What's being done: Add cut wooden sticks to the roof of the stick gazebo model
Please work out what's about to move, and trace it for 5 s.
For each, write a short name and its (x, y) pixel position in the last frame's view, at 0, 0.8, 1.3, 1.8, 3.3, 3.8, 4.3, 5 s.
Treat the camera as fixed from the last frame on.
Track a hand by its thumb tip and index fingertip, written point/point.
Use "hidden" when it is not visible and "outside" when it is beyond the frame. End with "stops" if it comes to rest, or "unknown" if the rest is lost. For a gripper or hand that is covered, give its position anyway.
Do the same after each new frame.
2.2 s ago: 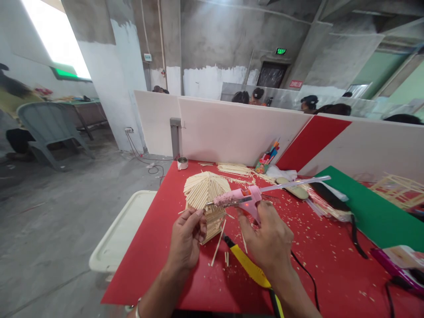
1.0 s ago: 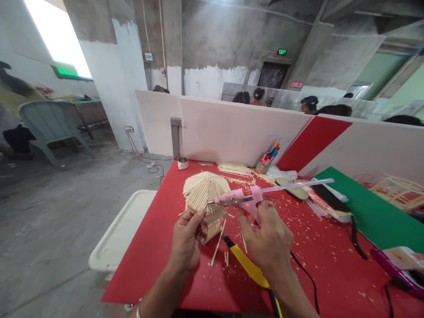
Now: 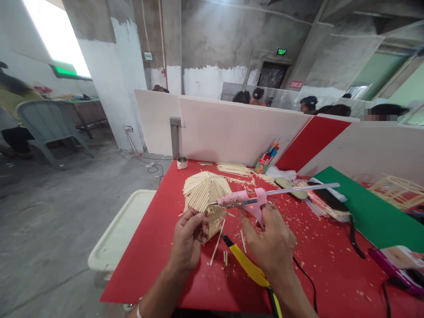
pink hot glue gun: (250, 201) (251, 202) (251, 201) (251, 202) (252, 204) (251, 205) (253, 207) (249, 210)
right hand: (246, 212)/(255, 212) (247, 213)/(255, 214) (250, 213)/(254, 211) (252, 215)/(255, 212) (248, 215)/(255, 214) (245, 215)/(253, 215) (246, 217)/(254, 218) (249, 221)/(252, 219)

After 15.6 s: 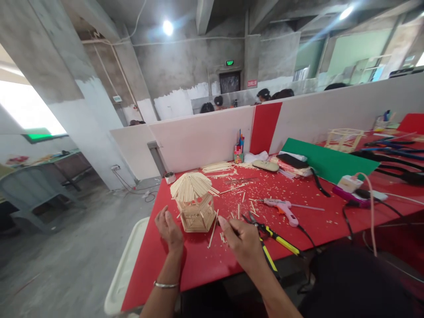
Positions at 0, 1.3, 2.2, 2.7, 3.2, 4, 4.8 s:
pink hot glue gun: (284, 207) (258, 198) (227, 200) (258, 202) (249, 200) (258, 197) (221, 228)
short cut wooden stick: hidden hidden hidden hidden (219, 239) (210, 238) (200, 222)
left hand: (166, 212)/(170, 204) (215, 228)/(214, 238) (217, 234)/(220, 240) (219, 239)/(222, 236) (219, 241)/(224, 243) (212, 240)/(214, 246) (201, 225)/(206, 224)
right hand: (221, 219)/(226, 239) (262, 215)/(265, 205) (227, 214)/(229, 203) (259, 218)/(259, 211) (253, 214)/(253, 204) (258, 210)/(262, 201) (229, 236)/(224, 226)

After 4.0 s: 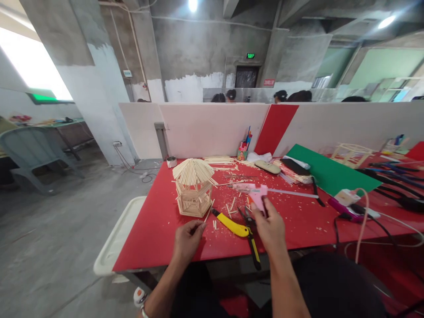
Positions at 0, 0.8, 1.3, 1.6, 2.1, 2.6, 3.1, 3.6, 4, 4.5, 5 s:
pink hot glue gun: (256, 193) (216, 214) (213, 218) (203, 218) (277, 210) stops
short cut wooden stick: (203, 223) (196, 206) hidden hidden hidden hidden hidden hidden hidden hidden hidden
left hand: (205, 224)/(206, 230) (196, 209)/(201, 209) (187, 226)/(189, 230) (182, 232)/(183, 241) (189, 232)/(188, 242) (187, 226)/(187, 227) (184, 219)/(186, 210) (196, 225)/(200, 216) (223, 211)/(228, 206) (228, 203)/(234, 204) (228, 206)/(234, 207)
right hand: (255, 204)/(259, 197) (224, 222)/(220, 213) (217, 226)/(214, 216) (211, 224)/(207, 215) (280, 216)/(283, 215) (237, 216)/(235, 209) (196, 226)/(197, 206) (209, 225)/(203, 224) (242, 212)/(234, 213) (240, 186)/(243, 184) unknown

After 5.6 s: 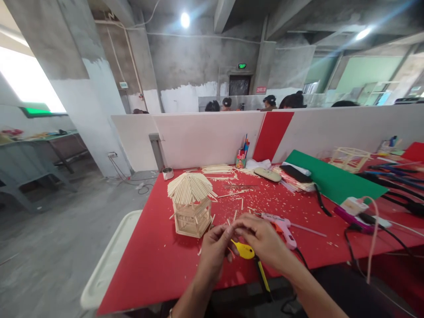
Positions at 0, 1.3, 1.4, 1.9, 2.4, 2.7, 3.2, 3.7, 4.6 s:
short cut wooden stick: (229, 223) (223, 245) (222, 243) (210, 223) (208, 221) (206, 217) (205, 213) (206, 219) (205, 211)
left hand: (233, 226)/(236, 233) (225, 247)/(226, 252) (222, 245)/(224, 250) (210, 230)/(213, 233) (206, 225)/(211, 230) (204, 219)/(208, 226) (201, 216)/(207, 222) (206, 222)/(207, 224) (204, 213)/(207, 218)
right hand: (238, 227)/(234, 231) (229, 248)/(221, 244) (227, 247)/(218, 242) (215, 228)/(211, 228) (210, 224)/(206, 226) (208, 219)/(203, 222) (207, 214)/(201, 218) (219, 214)/(211, 215) (207, 212)/(201, 208)

